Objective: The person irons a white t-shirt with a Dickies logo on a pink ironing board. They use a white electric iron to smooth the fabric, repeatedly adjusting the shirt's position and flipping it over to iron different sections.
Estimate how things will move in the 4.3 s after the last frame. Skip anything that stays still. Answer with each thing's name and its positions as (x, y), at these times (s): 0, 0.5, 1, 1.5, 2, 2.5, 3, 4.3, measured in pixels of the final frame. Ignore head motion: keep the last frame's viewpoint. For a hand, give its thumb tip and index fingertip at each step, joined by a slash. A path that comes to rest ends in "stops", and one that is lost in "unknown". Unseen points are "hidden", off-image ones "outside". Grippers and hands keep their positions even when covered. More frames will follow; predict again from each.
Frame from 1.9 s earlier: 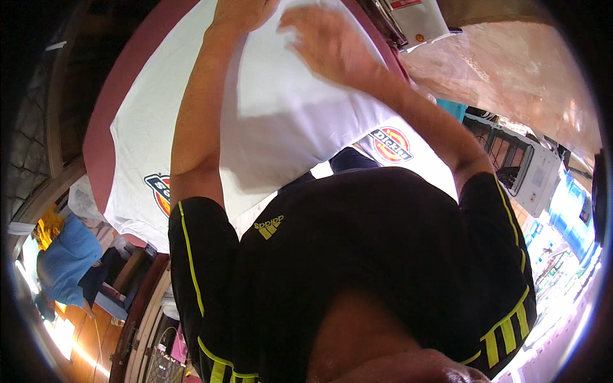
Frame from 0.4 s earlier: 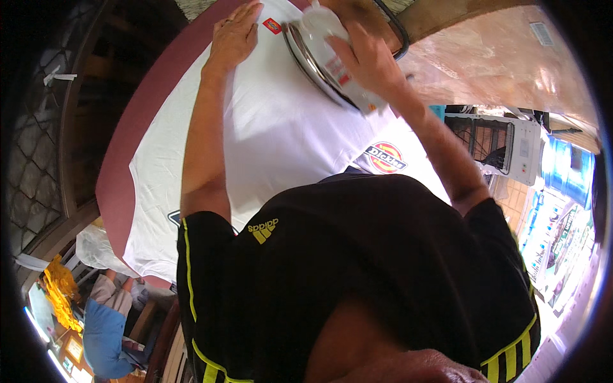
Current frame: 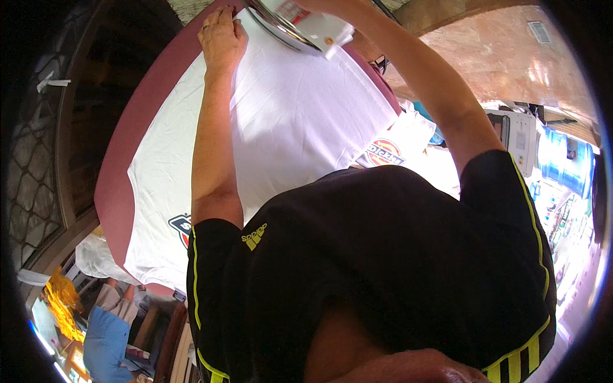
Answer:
white electric iron: (302, 21) (307, 41) (367, 115) (291, 22) (223, 53) (157, 132) (182, 97) (168, 133)
white sleeveless Dickies t-shirt: (247, 148) (247, 148) (247, 148) (247, 148) (226, 172) (220, 190) (230, 171) (237, 174)
left hand: (235, 21)/(229, 6) (231, 20)/(226, 9) (233, 19)/(225, 11) (212, 40)/(207, 29) (132, 167)/(127, 164) (128, 170)/(126, 169) (125, 180)/(119, 177) (157, 188)/(138, 195)
right hand: outside (286, 1)/outside (378, 112)/(384, 100) outside (216, 44)/(210, 31) (131, 137)/(131, 113) (163, 101)/(160, 83) (133, 150)/(134, 127)

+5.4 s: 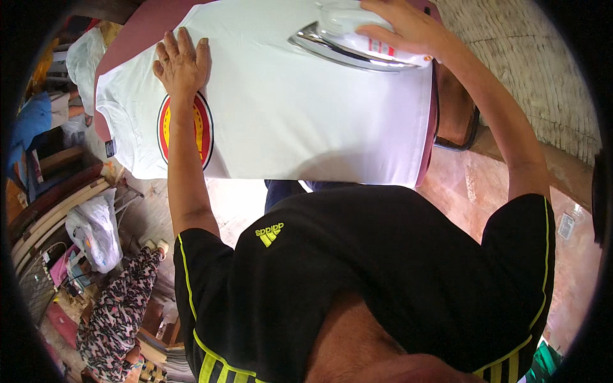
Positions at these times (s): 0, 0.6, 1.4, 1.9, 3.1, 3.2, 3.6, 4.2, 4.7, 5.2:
white electric iron: (362, 40) (244, 31) (261, 70) (278, 21) (368, 44) (371, 42) (337, 116) (434, 59) (419, 88) (340, 81)
left hand: (203, 42)/(180, 28) (162, 51)/(155, 36) (166, 48)/(159, 32) (167, 47)/(161, 32) (281, 41)/(266, 9) (283, 39)/(270, 7) (270, 34)/(263, 6) (265, 37)/(255, 9) (259, 32)/(249, 2) (304, 142)/(279, 110)
right hand: (355, 29)/(358, 14) (219, 20)/(231, 6) (250, 63)/(267, 45) (267, 3)/outside (379, 12)/(392, 13) outside/(387, 4) (344, 100)/(360, 108) (451, 26)/(460, 32) (432, 48)/(440, 58) (318, 45)/(331, 36)

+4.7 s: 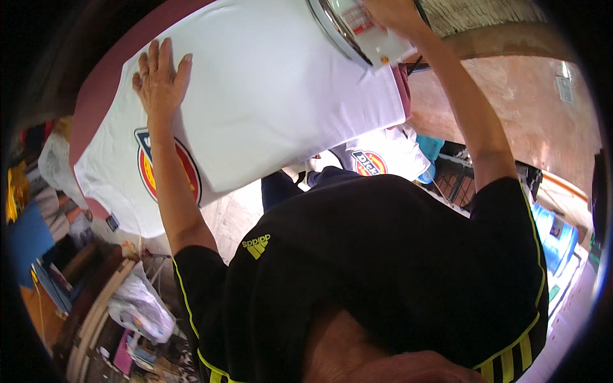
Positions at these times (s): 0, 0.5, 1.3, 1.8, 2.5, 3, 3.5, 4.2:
white electric iron: (359, 29) (279, 58) (246, 131) (203, 106) (208, 88) (157, 82) (148, 65) (91, 149)
white sleeveless Dickies t-shirt: (235, 110) (235, 110) (235, 110) (235, 110) (235, 110) (235, 110) (213, 117) (206, 119)
left hand: (190, 58)/(168, 38) (280, 132)/(242, 114) (190, 167)/(174, 161) (168, 161)/(142, 159) (167, 157)/(144, 152) (127, 130)/(115, 118) (96, 144)/(83, 157) (91, 166)/(93, 168)
right hand: outside (240, 37)/(250, 24) (254, 135)/(252, 112) (226, 84)/(194, 91) (229, 81)/(218, 60) (140, 81)/(149, 62) (136, 59)/(143, 41) (74, 157)/(77, 135)

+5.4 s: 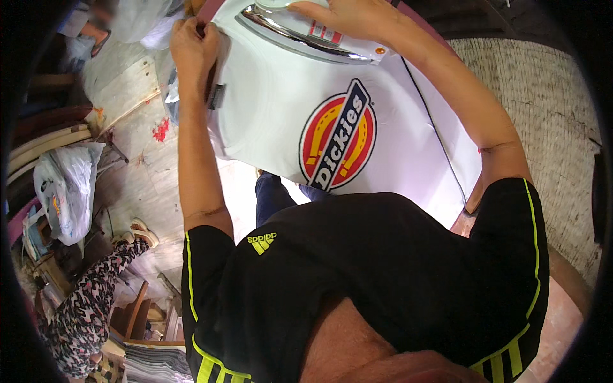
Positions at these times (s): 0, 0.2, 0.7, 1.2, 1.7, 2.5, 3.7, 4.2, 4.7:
white electric iron: (314, 31) (347, 42) (382, 60) (513, 108) (450, 126) (414, 88) (443, 99) (414, 68) (322, 20)
white sleeveless Dickies t-shirt: (383, 139) (383, 138) (382, 138) (373, 135) (372, 138) (374, 137) (365, 138) (376, 129) (386, 125)
left hand: (210, 22)/(205, 23) (236, 2)/outside outside outside outside outside outside outside (210, 17)/(203, 17)
right hand: (297, 9)/outside (335, 21)/(346, 9) (376, 35)/(380, 23) (534, 85)/(533, 80) (466, 118)/(466, 111) (419, 74)/(428, 66) (458, 78)/(458, 77) (422, 56)/(424, 43) outside

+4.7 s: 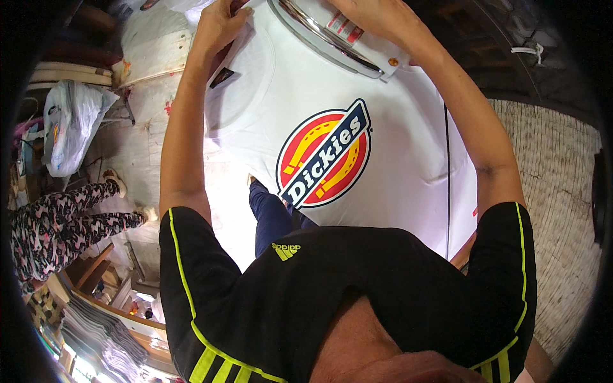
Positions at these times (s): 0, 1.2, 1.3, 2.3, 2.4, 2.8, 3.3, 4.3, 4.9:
white electric iron: (340, 33) (312, 34) (291, 28) (413, 64) (455, 107) (468, 234) (448, 207) (463, 214) (442, 250)
white sleeveless Dickies t-shirt: (381, 161) (386, 167) (384, 164) (356, 161) stops
left hand: (246, 7)/(241, 6) (233, 10)/(227, 8) (216, 12)/(212, 11) (411, 169)/(427, 162) (420, 183)/(430, 180) (370, 315)/(376, 316) (402, 122)/(421, 101) (402, 105)/(418, 84) (398, 108)/(417, 89)
right hand: outside (324, 23)/(333, 13) (282, 6)/outside (416, 2)/(421, 7) (476, 37)/(475, 45) (481, 219)/(483, 214) (447, 202)/(458, 200) (479, 182)/(478, 179) (443, 241)/(449, 242)

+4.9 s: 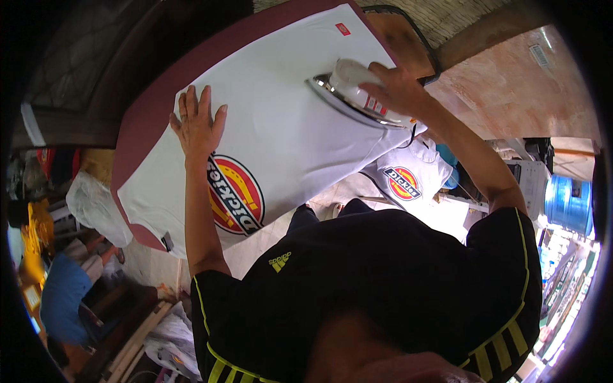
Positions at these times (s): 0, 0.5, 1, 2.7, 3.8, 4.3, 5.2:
white electric iron: (362, 94) (371, 35) (403, 39) (420, 49) stops
white sleeveless Dickies t-shirt: (268, 148) (268, 148) (268, 148) (251, 128) (162, 66) (290, 158) (274, 138)
left hand: (222, 108)/(207, 88) (219, 114)/(204, 92) (303, 35)/(294, 21) (269, 248)/(247, 233) unknown
right hand: (360, 86)/(370, 76) outside (396, 10)/(403, 15) unknown

